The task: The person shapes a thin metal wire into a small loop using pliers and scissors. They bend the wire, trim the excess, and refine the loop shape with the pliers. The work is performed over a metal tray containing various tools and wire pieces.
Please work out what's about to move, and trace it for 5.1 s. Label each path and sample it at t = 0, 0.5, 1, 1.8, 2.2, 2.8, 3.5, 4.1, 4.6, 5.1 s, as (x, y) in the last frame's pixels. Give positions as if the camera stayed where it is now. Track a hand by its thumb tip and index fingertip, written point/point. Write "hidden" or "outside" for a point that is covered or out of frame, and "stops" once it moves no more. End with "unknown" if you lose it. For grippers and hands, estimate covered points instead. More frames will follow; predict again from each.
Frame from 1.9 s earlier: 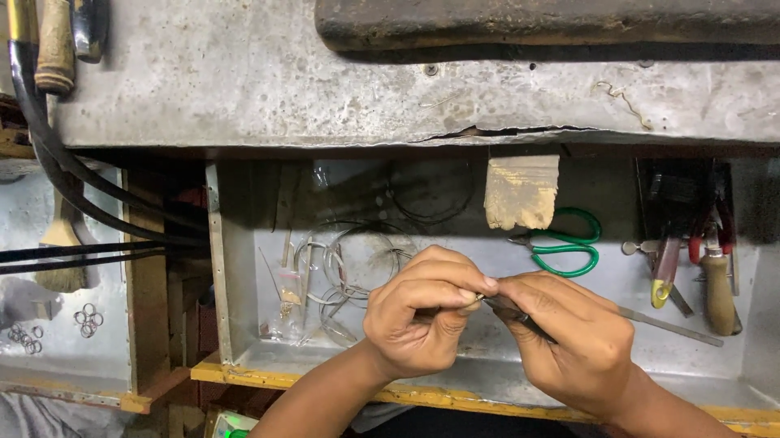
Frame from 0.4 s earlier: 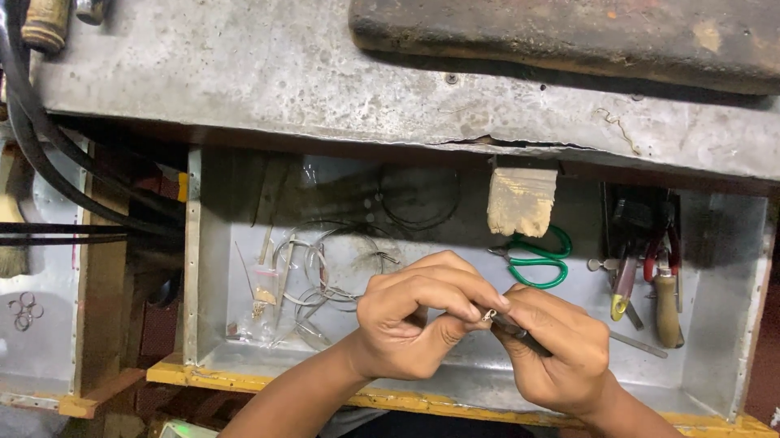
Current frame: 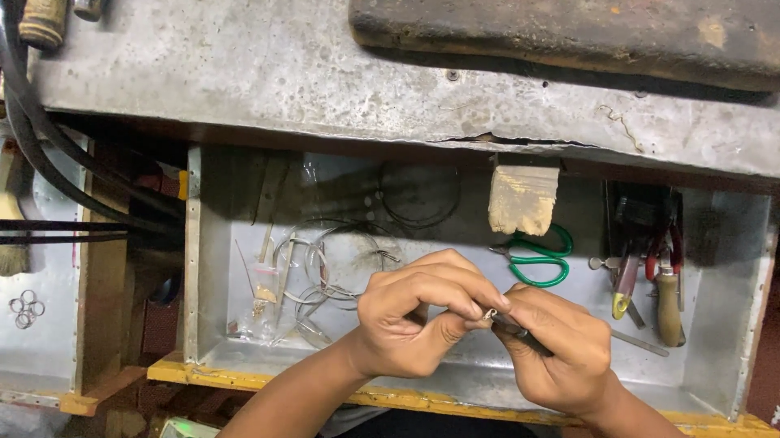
right hand: (497, 322)/(499, 298) (497, 321)/(496, 297) (498, 322)/(497, 299) (498, 320)/(496, 306) (497, 324)/(493, 315) (494, 327)/(490, 308) (503, 323)/(494, 308) (507, 330)/(501, 311) (506, 326)/(503, 308) (513, 316)/(508, 306)

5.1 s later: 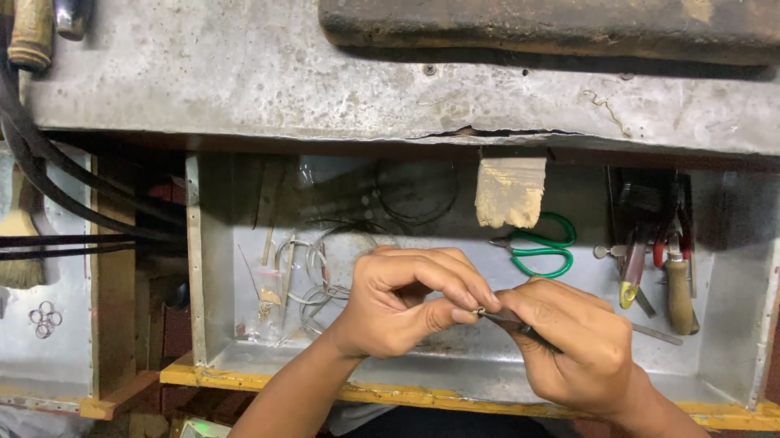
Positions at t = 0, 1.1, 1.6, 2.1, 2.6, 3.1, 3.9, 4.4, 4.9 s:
dark needle-nose pliers: (522, 327) (516, 326) (514, 325) (521, 307) (525, 310) (524, 313) (525, 303) stops
small metal wire loop: (480, 311) (479, 316) (474, 310) (480, 301) (479, 304) (478, 305) (486, 283) stops
left hand: (473, 320)/(475, 309) (473, 314)/(474, 313) (468, 307)/(467, 306) (473, 301)/(475, 297) (475, 299)/(477, 296) (476, 300)/(480, 295) (488, 292)/(484, 277) (486, 295)/(477, 289) (483, 291)/(478, 276)
right hand: (507, 311)/(501, 301) (506, 312)/(497, 303) (499, 312)/(493, 303) (513, 291)/(503, 280) (519, 303)/(501, 286) (520, 306)/(502, 291) (530, 294)/(516, 277) (533, 294)/(514, 277) (520, 293)/(504, 277)

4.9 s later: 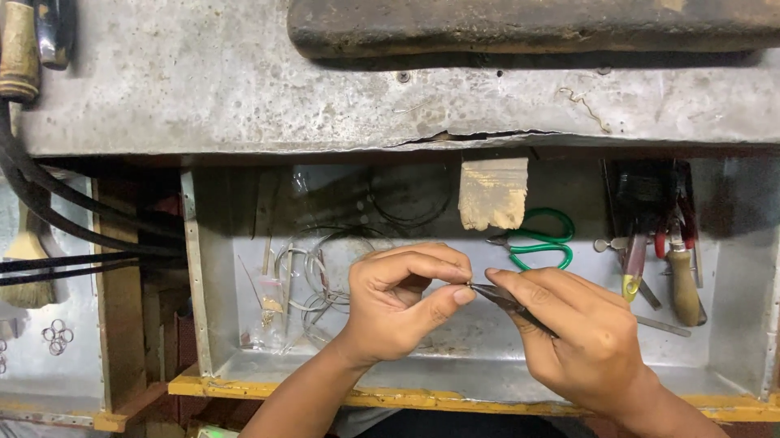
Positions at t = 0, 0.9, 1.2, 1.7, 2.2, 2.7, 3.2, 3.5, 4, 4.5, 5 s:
dark needle-nose pliers: (513, 304) (513, 305) (516, 308) (518, 306) (514, 293) (506, 293) (510, 291) (516, 291) (555, 311) (555, 330) (558, 332)
small metal wire loop: (469, 283) (472, 288) (473, 288) (474, 291) (466, 282) (467, 283) (472, 281) (471, 287) (482, 301) (502, 315) (509, 317)
left hand: (471, 294)/(465, 279) (473, 296)/(468, 287) (470, 296)/(469, 283) (469, 297)/(472, 284) (464, 286)/(460, 275) (461, 291)/(460, 279) (466, 290)/(468, 280) (463, 289)/(461, 283) (476, 305)/(473, 295) (499, 329)/(494, 310) (507, 330)/(500, 316)
right hand: (512, 293)/(494, 277) (519, 292)/(500, 279) (508, 295)/(496, 284) (518, 291)/(500, 281) (556, 275)/(508, 260) (557, 284)/(505, 261) (557, 270)/(504, 258) (541, 264)/(512, 258) (518, 294)/(510, 279) (507, 315)/(508, 306) (521, 315)/(519, 310)

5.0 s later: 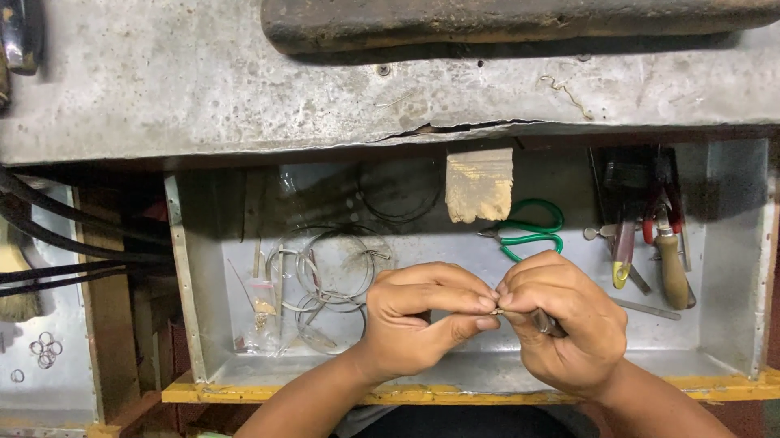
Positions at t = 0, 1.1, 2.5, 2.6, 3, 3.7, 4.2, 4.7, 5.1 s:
dark needle-nose pliers: (546, 322) (509, 310) (515, 322) (515, 322) (502, 316) (505, 317) (505, 323) (508, 328) (507, 321)
small metal wire loop: (497, 310) (454, 282) (459, 295) (459, 294) (457, 292) (456, 297) (457, 307) (457, 311) (455, 302)
left hand: (495, 323)/(488, 309) (451, 293)/(446, 288) (446, 303)/(451, 298) (450, 304)/(452, 298) (457, 307)/(451, 297) (445, 306)/(449, 300) (451, 319)/(453, 305) (452, 321)/(454, 311) (455, 316)/(452, 304)
right hand: (508, 307)/(507, 303) (493, 319)/(487, 296) (499, 336)/(481, 319) (496, 333)/(486, 318) (495, 310)/(486, 297) (502, 308)/(491, 300) (503, 323)/(485, 312) (498, 334)/(483, 315) (495, 323)/(488, 299)

